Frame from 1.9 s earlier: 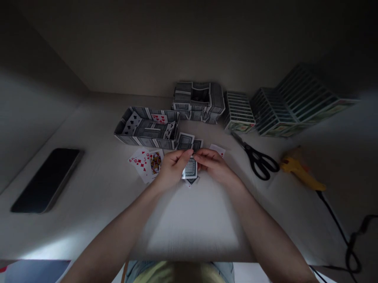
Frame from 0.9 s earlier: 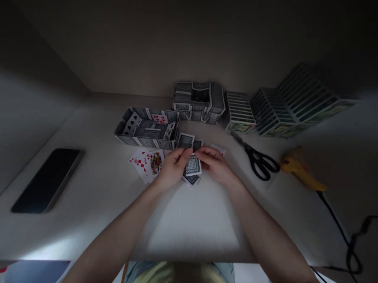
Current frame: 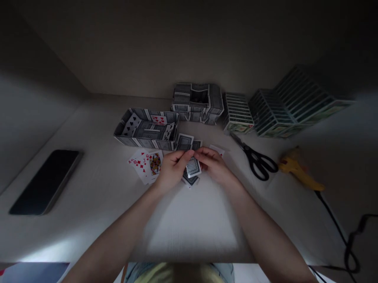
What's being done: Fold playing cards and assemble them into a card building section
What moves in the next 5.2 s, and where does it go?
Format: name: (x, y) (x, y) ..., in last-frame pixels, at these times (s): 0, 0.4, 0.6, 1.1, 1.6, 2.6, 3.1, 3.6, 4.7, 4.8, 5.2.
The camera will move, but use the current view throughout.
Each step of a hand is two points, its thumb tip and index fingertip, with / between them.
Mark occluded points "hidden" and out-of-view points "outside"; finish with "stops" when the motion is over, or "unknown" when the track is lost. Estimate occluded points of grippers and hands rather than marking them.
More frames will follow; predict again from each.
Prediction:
folded playing card with dark patterned back: (193, 167) (195, 162) (194, 161) (194, 162) (196, 159) (198, 153) (198, 151) (184, 139) stops
queen of diamonds playing card: (155, 164) (155, 164) (155, 164) (155, 164) (155, 164) (155, 164) (155, 164) (156, 164) (164, 165) stops
left hand: (194, 153)/(189, 166) (193, 153)/(191, 163) (193, 153)/(192, 162) (194, 154)/(191, 165) (196, 156)/(192, 169) (197, 158)/(194, 169) (193, 157)/(188, 172) (159, 179)/(155, 154) (165, 178)/(164, 154) (166, 180)/(164, 154) (170, 177)/(167, 157)
right hand: (196, 155)/(195, 157) (198, 151)/(197, 153) (198, 151)/(197, 153) (198, 151)/(198, 155) (201, 149)/(202, 155) (206, 145)/(206, 151) (208, 144)/(207, 150) (205, 145)/(204, 146) (196, 151)/(196, 154) stops

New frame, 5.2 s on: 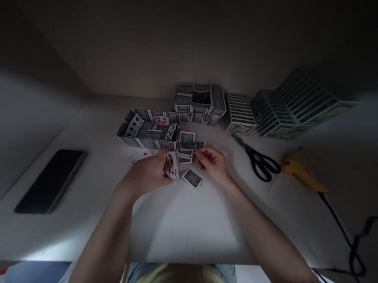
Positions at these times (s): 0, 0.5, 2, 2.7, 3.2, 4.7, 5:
queen of diamonds playing card: (169, 164) (191, 156) (194, 148) (196, 148) (197, 152) (192, 157) (193, 158)
left hand: (172, 177)/(170, 158) (196, 176)/(186, 144) (197, 165)/(187, 134) (196, 163)/(189, 137) (195, 160)/(197, 150) (192, 154)/(195, 147) (191, 154)/(195, 148)
right hand: (197, 153)/(197, 155) (194, 171)/(192, 149) (204, 164)/(201, 138) (202, 159)/(202, 149) (199, 155)/(201, 151) (194, 158)/(196, 160) (193, 159)/(196, 163)

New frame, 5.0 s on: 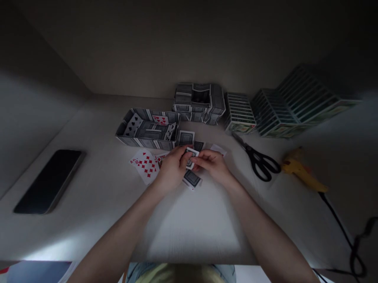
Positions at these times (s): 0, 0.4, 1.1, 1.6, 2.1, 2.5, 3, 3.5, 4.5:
right hand: (192, 159)/(195, 163) (192, 160)/(197, 163) (193, 156)/(196, 155) (195, 155)/(197, 155) (196, 155)/(196, 155) (196, 156)/(197, 156) (196, 156)/(196, 157) stops

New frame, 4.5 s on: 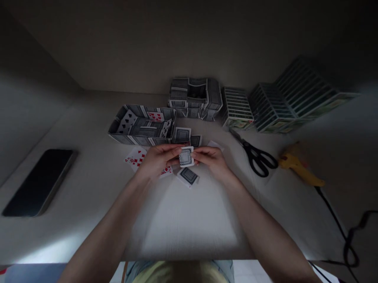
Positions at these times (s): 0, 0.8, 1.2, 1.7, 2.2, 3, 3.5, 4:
right hand: (191, 154)/(191, 155) (192, 154)/(191, 154) (192, 154)/(191, 154) (192, 154)/(190, 155) (190, 155)/(188, 156) (188, 154)/(192, 161) stops

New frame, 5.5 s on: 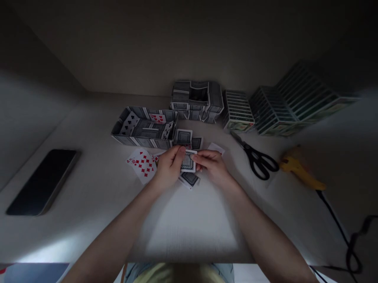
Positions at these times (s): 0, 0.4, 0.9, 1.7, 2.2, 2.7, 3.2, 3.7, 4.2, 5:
queen of diamonds playing card: (188, 161) (189, 161) (191, 158) (192, 156) stops
right hand: (192, 157)/(194, 164) (193, 157)/(195, 164) (195, 154)/(196, 160) (197, 151)/(197, 159) stops

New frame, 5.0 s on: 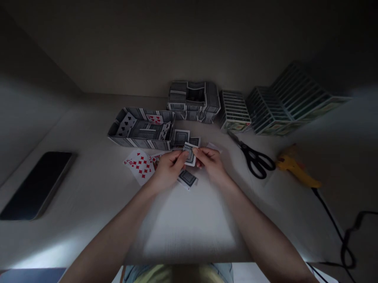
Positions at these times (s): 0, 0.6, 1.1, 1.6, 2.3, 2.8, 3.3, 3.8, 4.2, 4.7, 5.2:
queen of diamonds playing card: (190, 154) (191, 154) (192, 153) (192, 157) (188, 161) (190, 162) stops
left hand: (188, 154)/(184, 167) (189, 153)/(186, 170) (192, 159)/(187, 173) (192, 162)/(185, 178) (185, 154)/(183, 161) stops
right hand: (195, 150)/(195, 160) (195, 149)/(196, 158) (197, 148)/(198, 158) (196, 151)/(195, 154) (190, 154)/(192, 159) stops

